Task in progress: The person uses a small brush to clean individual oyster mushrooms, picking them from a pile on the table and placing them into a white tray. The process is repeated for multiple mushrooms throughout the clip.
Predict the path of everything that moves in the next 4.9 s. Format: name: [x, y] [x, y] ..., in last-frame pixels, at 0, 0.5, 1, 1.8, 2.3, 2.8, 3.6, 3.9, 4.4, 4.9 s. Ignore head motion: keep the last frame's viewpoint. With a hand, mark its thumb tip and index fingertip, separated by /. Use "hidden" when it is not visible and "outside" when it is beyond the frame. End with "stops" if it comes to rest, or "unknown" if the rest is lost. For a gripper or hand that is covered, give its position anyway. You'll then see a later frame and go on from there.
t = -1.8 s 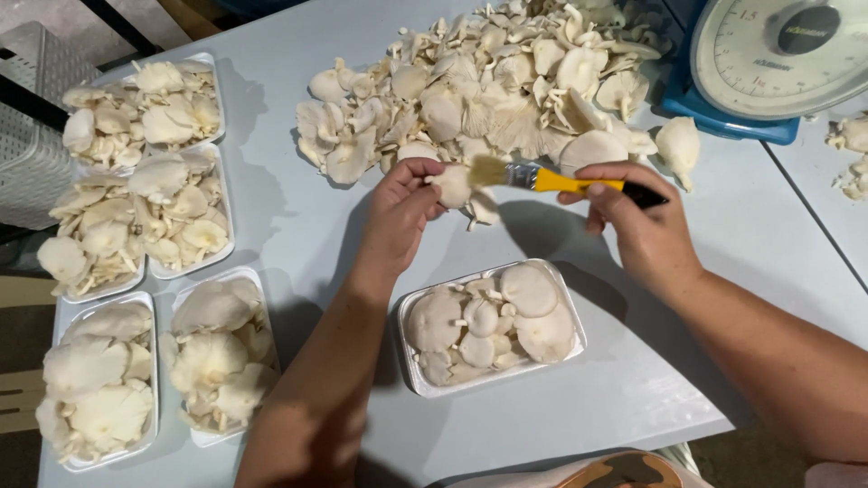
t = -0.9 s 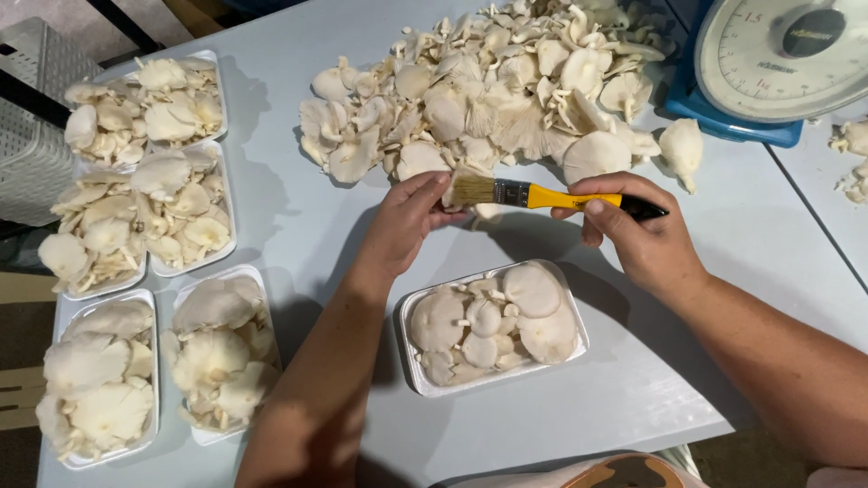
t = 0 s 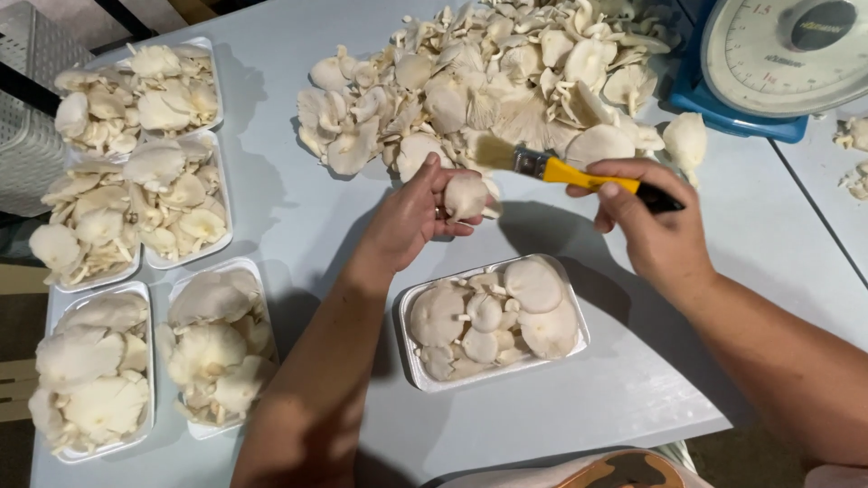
yellow-handled brush: [578, 175] [567, 201] [589, 176] [584, 184] [586, 185] [575, 197] [585, 185] [596, 175] [590, 181] [588, 182]
small oyster mushroom: [465, 195] [458, 196] [458, 197] [451, 189] [452, 189] [451, 193] [460, 186] [448, 191] [533, 320] [528, 330]
left hand: [432, 156]/[479, 176] [434, 160]/[477, 180] [452, 187]/[469, 177] [444, 183]/[461, 175] [438, 173]/[459, 171] [444, 188]/[455, 178] [460, 183]/[477, 183] [461, 189]/[467, 187] [523, 317]/[531, 315] [523, 319]/[530, 326]
right hand: [601, 187]/[590, 170] [593, 195]/[575, 191] [613, 176]/[599, 173] [603, 181]/[590, 180] [605, 182]/[593, 180] [592, 193]/[579, 190] [609, 180]/[596, 177] [624, 172]/[607, 168] [612, 176]/[598, 173] [605, 176]/[594, 176]

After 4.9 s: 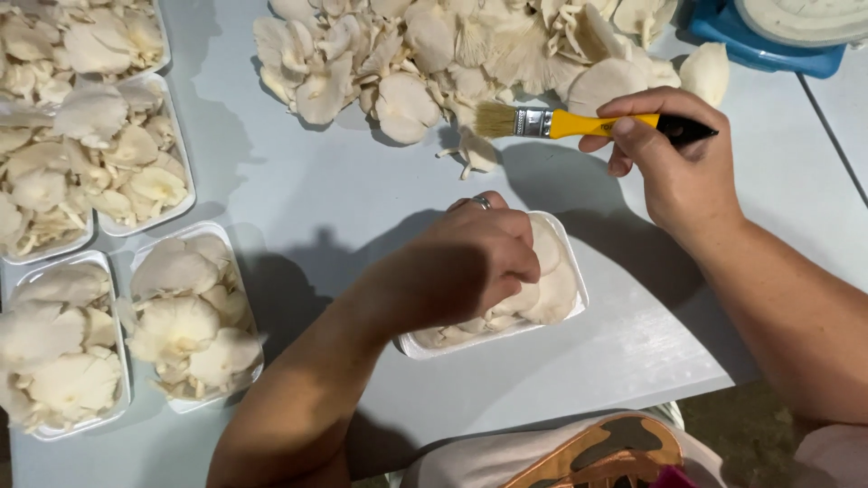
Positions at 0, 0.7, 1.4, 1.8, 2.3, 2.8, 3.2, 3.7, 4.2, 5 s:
yellow-handled brush: [594, 125] [601, 115] [604, 112] [566, 142] [554, 163] [566, 157] [577, 138] [601, 112] [598, 116] [593, 121]
small oyster mushroom: hidden hidden [451, 123] [452, 136] [451, 134] [461, 140] [458, 143] [447, 159] [490, 245] [508, 260]
left hand: [517, 282]/[524, 289] [438, 143]/[451, 128] [443, 128]/[444, 135] [442, 130]/[446, 135] [440, 126]/[439, 129] [446, 129]/[451, 122] [440, 116]/[460, 118] [442, 146]/[459, 120] [490, 232]/[506, 227] [489, 242]/[505, 244]
right hand: [614, 117]/[601, 117] [623, 109]/[612, 106] [632, 109]/[615, 104] [595, 140]/[578, 132] [579, 170]/[569, 152] [593, 152]/[575, 147] [609, 135]/[587, 129] [625, 111]/[611, 106] [620, 112]/[607, 107] [616, 116]/[603, 112]

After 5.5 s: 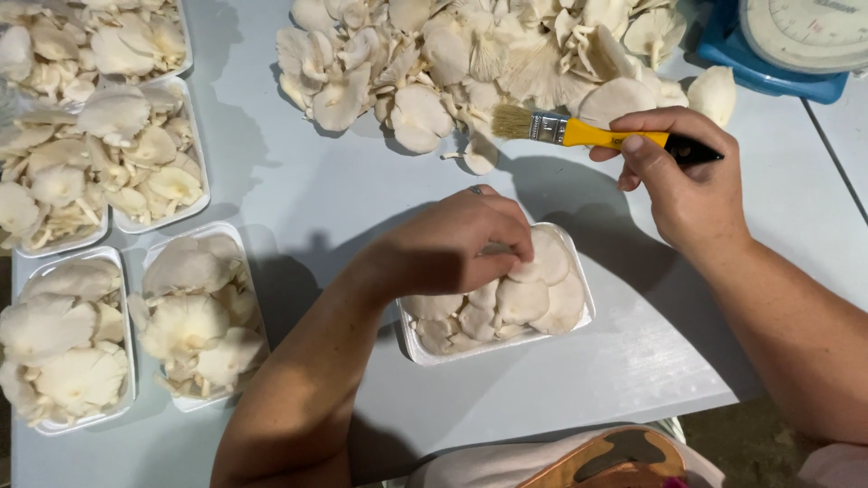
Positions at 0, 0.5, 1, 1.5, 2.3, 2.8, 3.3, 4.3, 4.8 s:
yellow-handled brush: [605, 137] [608, 135] [617, 129] [574, 163] [590, 150] [573, 161] [573, 160] [583, 160] [602, 145]
thin-stemmed oyster mushroom: [480, 155] [480, 155] [458, 131] [468, 139] [459, 145] [454, 142] [466, 138] [467, 143] [460, 146]
left hand: [517, 261]/[523, 270] [436, 153]/[477, 135] [449, 133]/[448, 135] [456, 132]/[465, 136] [460, 165]/[469, 121] [455, 157]/[469, 138] [463, 158]/[475, 111] [453, 164]/[463, 105] [463, 160]/[464, 118]
right hand: [626, 133]/[613, 130] [630, 133]/[617, 128] [641, 127]/[628, 122] [603, 166]/[590, 152] [620, 147]/[599, 140] [607, 166]/[588, 153] [611, 172]/[591, 153] [615, 166]/[599, 151] [640, 153]/[617, 137]

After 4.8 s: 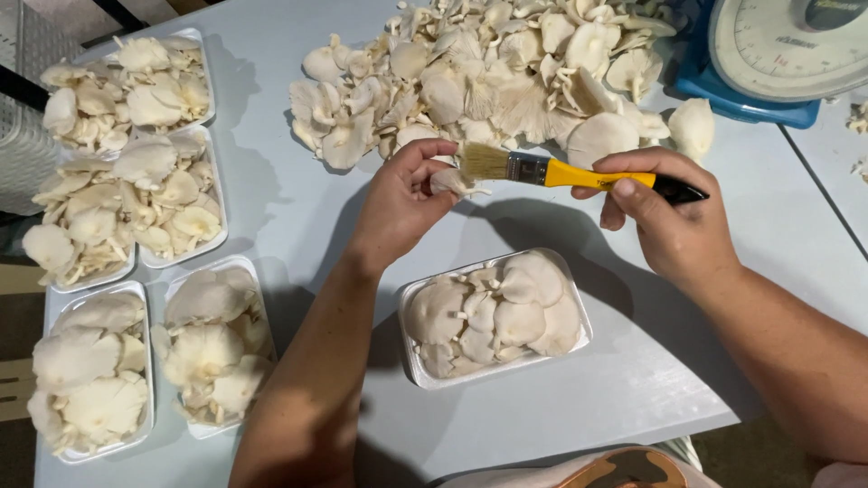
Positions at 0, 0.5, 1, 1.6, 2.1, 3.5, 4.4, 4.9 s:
yellow-handled brush: [583, 176] [574, 185] [573, 185] [571, 188] [598, 160] [586, 169] stops
thin-stemmed oyster mushroom: [453, 182] [448, 183] [455, 184] [460, 183] [468, 216] hidden [462, 338] [462, 338]
broad oyster mushroom: [416, 137] [416, 137] [416, 137] [416, 137] [416, 137] [416, 137] [416, 137] [421, 156]
left hand: [459, 193]/[458, 155] [465, 199]/[466, 165] [456, 192]/[464, 166] [464, 204]/[468, 166] [476, 214]/[471, 217] [444, 312]/[456, 320] [394, 188]/[425, 165] [401, 163]/[412, 151]
right hand: [618, 183]/[598, 169] [606, 193]/[587, 175] [593, 180]/[578, 176] [599, 189]/[582, 180] [618, 159]/[609, 155] [605, 166]/[595, 162] stops

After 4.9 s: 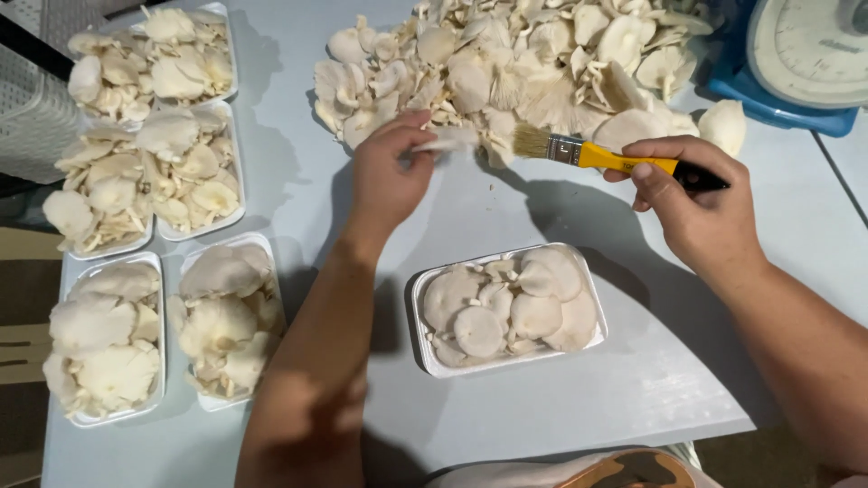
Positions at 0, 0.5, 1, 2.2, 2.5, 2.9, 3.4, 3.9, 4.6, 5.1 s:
yellow-handled brush: [618, 160] [614, 171] [611, 197] [585, 227] [583, 209] [590, 207] [615, 181] [578, 221] [597, 198] [611, 190]
broad oyster mushroom: [448, 141] [466, 148] [454, 202] [459, 193] [464, 201] [453, 192] [454, 190] [485, 195] [475, 199] [467, 198]
left hand: [423, 149]/[436, 137] [452, 155]/[432, 124] [434, 205]/[443, 178] [435, 189]/[445, 163] [441, 193]/[457, 172] [432, 187]/[441, 161] [427, 181]/[438, 160] [482, 234]/[468, 157] [462, 210]/[461, 166] [452, 209]/[454, 168]
right hand: [637, 162]/[627, 155] [660, 187]/[633, 165] [620, 205]/[608, 185] [614, 242]/[594, 218] [615, 213]/[596, 197] [630, 217]/[610, 198] [636, 179]/[621, 169] [614, 229]/[595, 210] [624, 205]/[608, 189] [645, 197]/[630, 183]

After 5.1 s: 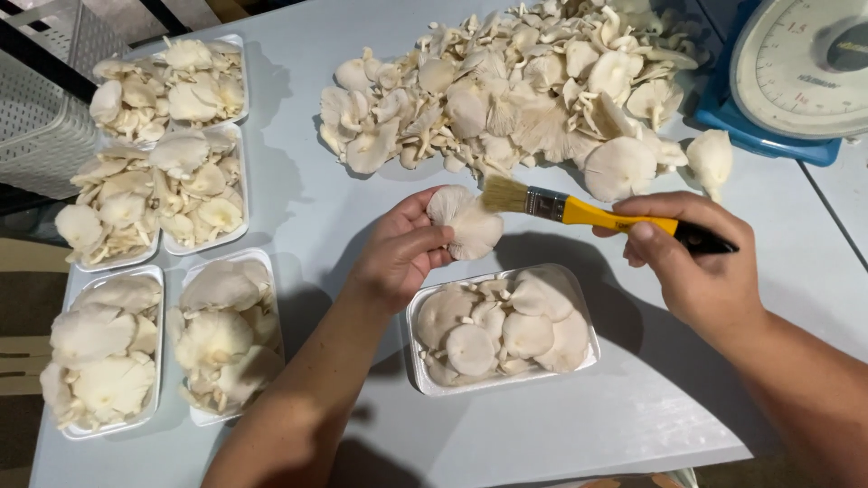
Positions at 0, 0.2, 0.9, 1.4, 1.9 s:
yellow-handled brush: [605, 217] [610, 215] [648, 172] [632, 189] [628, 191]
broad oyster mushroom: [465, 222] [465, 223] [467, 241] [466, 332] [463, 349]
left hand: [451, 232]/[454, 193] [450, 231]/[455, 193] [461, 255]/[451, 243] [451, 317]/[463, 331] [473, 372]/[473, 352]
right hand: [637, 224]/[623, 211] [641, 218]/[623, 207] [681, 172]/[666, 168] [657, 187]/[643, 181] [653, 191]/[639, 185]

